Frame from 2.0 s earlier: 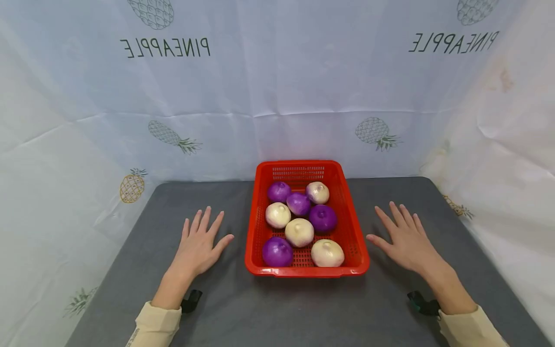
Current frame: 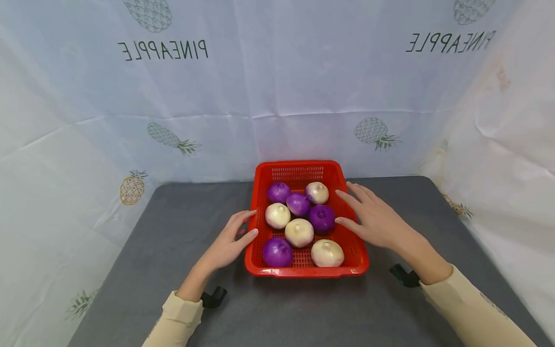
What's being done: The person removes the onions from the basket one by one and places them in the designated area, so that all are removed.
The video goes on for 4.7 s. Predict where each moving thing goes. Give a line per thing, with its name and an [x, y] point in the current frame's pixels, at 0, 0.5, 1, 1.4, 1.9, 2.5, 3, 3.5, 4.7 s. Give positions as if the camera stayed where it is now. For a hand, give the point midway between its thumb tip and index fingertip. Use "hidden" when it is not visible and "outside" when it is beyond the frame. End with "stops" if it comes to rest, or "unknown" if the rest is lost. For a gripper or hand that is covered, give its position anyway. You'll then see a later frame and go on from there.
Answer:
dark purple onion: [322, 218] [322, 218] [322, 218] [322, 218] [317, 220] [316, 222] [320, 219] [326, 214] [352, 188]
right hand: [340, 209] [327, 206] [316, 211] [313, 218] [313, 224] [313, 227] [316, 224] [321, 220] [348, 192]

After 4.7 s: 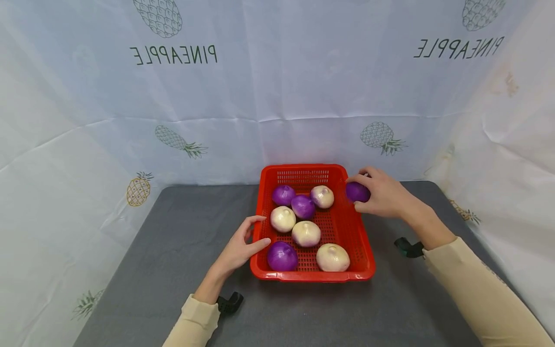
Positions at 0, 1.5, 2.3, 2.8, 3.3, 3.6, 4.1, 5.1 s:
dark purple onion: [358, 192] [364, 200] stops
right hand: [354, 195] [360, 201] [364, 198] [367, 192] [362, 190] [358, 195] [349, 204] [333, 232]

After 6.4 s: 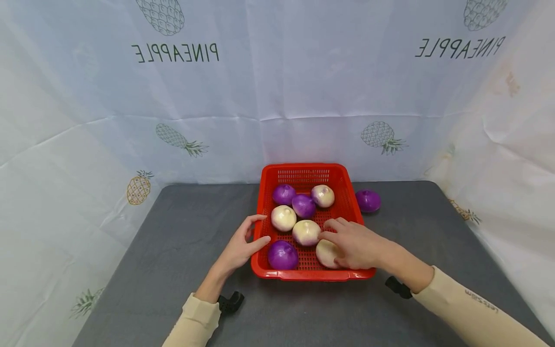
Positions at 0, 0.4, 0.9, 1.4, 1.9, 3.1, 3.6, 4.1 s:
large white onion: [330, 254] [330, 256] [330, 258] [329, 252] [333, 244] [368, 217] [382, 208] [395, 199]
right hand: [328, 256] [323, 258] [324, 264] [321, 256] [324, 249] [360, 219] [376, 207] [391, 193]

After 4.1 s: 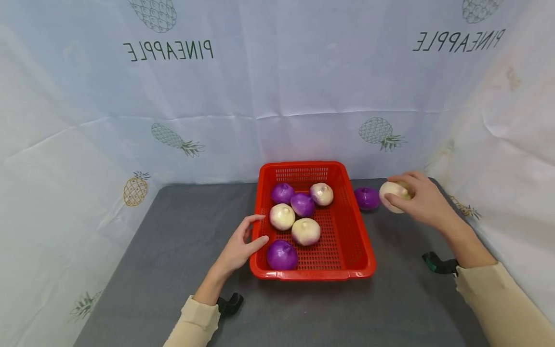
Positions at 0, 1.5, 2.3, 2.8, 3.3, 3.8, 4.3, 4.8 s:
right hand: [391, 190] [393, 190] [391, 185] [381, 177] [369, 176] [343, 190] [320, 208] [308, 226]

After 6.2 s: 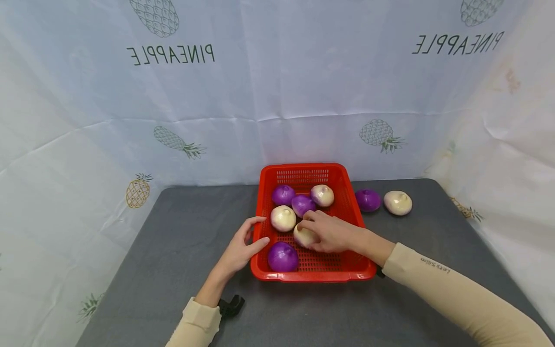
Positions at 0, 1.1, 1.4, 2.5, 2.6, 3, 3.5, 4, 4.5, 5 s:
white onion with purple tinge: [307, 234] [326, 226] [335, 219] [375, 205] [376, 207] [378, 215] [374, 222] stops
right hand: [304, 242] [326, 235] [335, 227] [374, 210] [376, 211] [377, 218] [371, 226] [372, 226] [371, 206] [347, 190]

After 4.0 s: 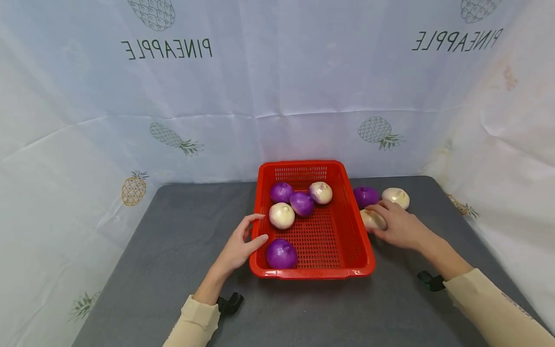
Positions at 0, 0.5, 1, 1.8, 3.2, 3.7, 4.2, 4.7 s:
right hand: [370, 224] [370, 204] [346, 187] [310, 180] [293, 203] [293, 209] [295, 209] [297, 204]

